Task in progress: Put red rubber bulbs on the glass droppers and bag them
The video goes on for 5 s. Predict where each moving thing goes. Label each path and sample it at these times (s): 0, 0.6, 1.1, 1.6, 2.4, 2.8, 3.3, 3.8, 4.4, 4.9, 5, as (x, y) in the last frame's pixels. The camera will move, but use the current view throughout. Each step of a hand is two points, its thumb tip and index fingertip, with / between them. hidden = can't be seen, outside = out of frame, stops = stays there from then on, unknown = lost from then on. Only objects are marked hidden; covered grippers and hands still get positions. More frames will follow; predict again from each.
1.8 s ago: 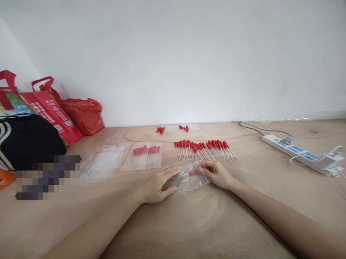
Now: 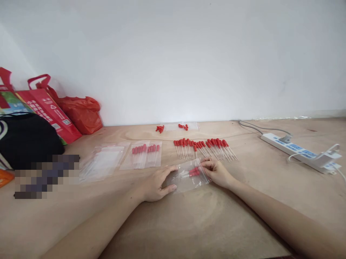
glass dropper with red bulb: hidden (201, 152) (212, 154) (201, 166) (208, 165) (203, 171) (191, 177) stops
glass dropper with red bulb: hidden hidden hidden hidden hidden hidden hidden hidden (210, 151) (215, 144) (218, 148)
left hand: (175, 187)/(179, 170) (174, 188)/(172, 183) (174, 188)/(175, 180) (175, 188)/(179, 175) (175, 188)/(180, 175) (175, 188)/(179, 176) (175, 188)/(180, 175) (175, 188)/(181, 173) (175, 187)/(184, 179) stops
right hand: (199, 170)/(198, 172) (195, 153)/(195, 147) (214, 150)/(218, 138) (205, 165)/(206, 161) (214, 164)/(215, 162) (209, 173)/(210, 170) (195, 182)/(198, 175) (196, 179)/(196, 172) (204, 146)/(204, 146) (211, 137)/(211, 140) (214, 141)/(214, 141)

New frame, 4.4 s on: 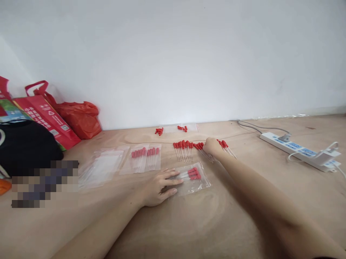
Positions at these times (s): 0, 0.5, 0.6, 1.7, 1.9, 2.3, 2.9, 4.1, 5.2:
glass dropper with red bulb: (210, 152) (214, 145) (217, 150) (201, 172) (193, 177) (192, 182) (192, 182) (192, 182) hidden
glass dropper with red bulb: hidden hidden hidden hidden hidden hidden (207, 148) (198, 171) (190, 175)
left hand: (175, 191)/(184, 182) (175, 190)/(184, 182) (175, 190)/(185, 183) (176, 190)/(184, 174) (176, 189)/(183, 172) (176, 190)/(183, 179) (175, 191)/(184, 187) unknown
right hand: (204, 147)/(204, 147) (211, 139)/(211, 142) (213, 142)/(214, 142) (208, 167)/(209, 163) (201, 176)/(204, 174) (206, 156)/(205, 158) (200, 144)/(200, 140) (208, 164)/(210, 162) (198, 174)/(202, 162)

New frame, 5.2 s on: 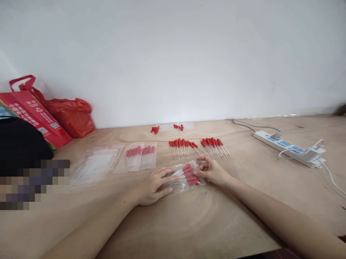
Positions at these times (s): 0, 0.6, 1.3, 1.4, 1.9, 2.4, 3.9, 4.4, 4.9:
clear zip bag: (184, 177) (184, 179) (144, 152) (145, 152) stops
clear zip bag: (95, 167) (95, 167) (95, 167) (95, 167) (96, 164) hidden (188, 180) stops
glass dropper with red bulb: hidden hidden hidden hidden hidden hidden hidden (206, 150) (202, 156)
left hand: (170, 189)/(181, 179) (187, 180)/(184, 165) (150, 147)/(140, 140) (147, 147)/(135, 139) (106, 159)/(88, 164) unknown
right hand: (193, 172)/(197, 160) (192, 171)/(198, 173) (193, 170)/(193, 165) (194, 170)/(193, 165) (195, 172)/(194, 167) (195, 171)/(194, 167) (204, 197)/(196, 192) (200, 147)/(198, 144) unknown

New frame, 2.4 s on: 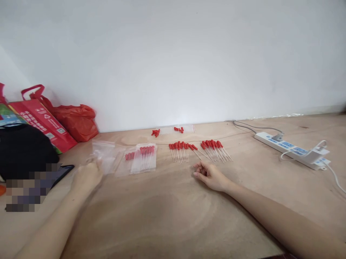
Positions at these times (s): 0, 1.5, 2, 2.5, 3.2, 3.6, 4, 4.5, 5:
glass dropper with red bulb: hidden hidden (206, 152) (202, 159) (194, 170) (186, 179) stops
glass dropper with red bulb: (201, 152) (201, 152) (201, 152) (201, 152) (201, 152) (201, 152) (201, 152) (205, 151) (206, 160)
right hand: (194, 174)/(193, 169) (202, 200)/(196, 196) (200, 149)/(198, 146) unknown

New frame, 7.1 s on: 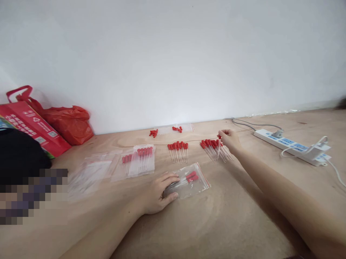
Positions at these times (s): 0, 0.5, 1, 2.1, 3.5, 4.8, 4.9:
glass dropper with red bulb: (219, 146) (209, 159) (204, 163) (186, 179) stops
glass dropper with red bulb: hidden hidden hidden (217, 148) (202, 163) (185, 175) (185, 175)
right hand: (220, 132)/(218, 134) (218, 147)/(218, 150) (213, 151)/(215, 154) (210, 141)/(210, 140) (209, 152)/(212, 157) (199, 143)/(200, 143) (199, 143)/(199, 143)

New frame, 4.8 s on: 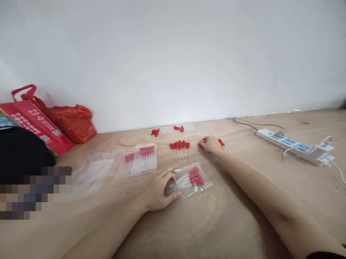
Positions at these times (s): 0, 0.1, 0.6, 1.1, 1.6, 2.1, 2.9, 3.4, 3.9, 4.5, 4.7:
clear zip bag: (190, 181) (189, 181) (190, 181) (190, 180) (189, 180) (189, 181) (189, 181) (170, 187) (132, 159) (130, 163) (130, 163)
glass dropper with red bulb: (209, 149) (208, 149) (214, 145) (209, 161) (191, 176) (189, 177) hidden hidden hidden hidden hidden
left hand: (178, 193)/(175, 185) (178, 193)/(179, 183) (179, 195)/(182, 177) (180, 195)/(183, 177) (180, 194)/(183, 177) (180, 194)/(184, 176) (180, 195)/(183, 178) (172, 178)/(171, 163) (135, 153)/(131, 148) (108, 166)/(97, 165) (106, 164)/(105, 165)
right hand: (201, 142)/(202, 142) (201, 143)/(201, 143) (218, 133)/(217, 134) (217, 152)/(218, 154) (198, 167)/(201, 167) (196, 168)/(199, 172) (195, 169)/(200, 172) (172, 170)/(173, 162) (202, 162)/(203, 161) (200, 166)/(200, 166) (200, 168)/(199, 169)

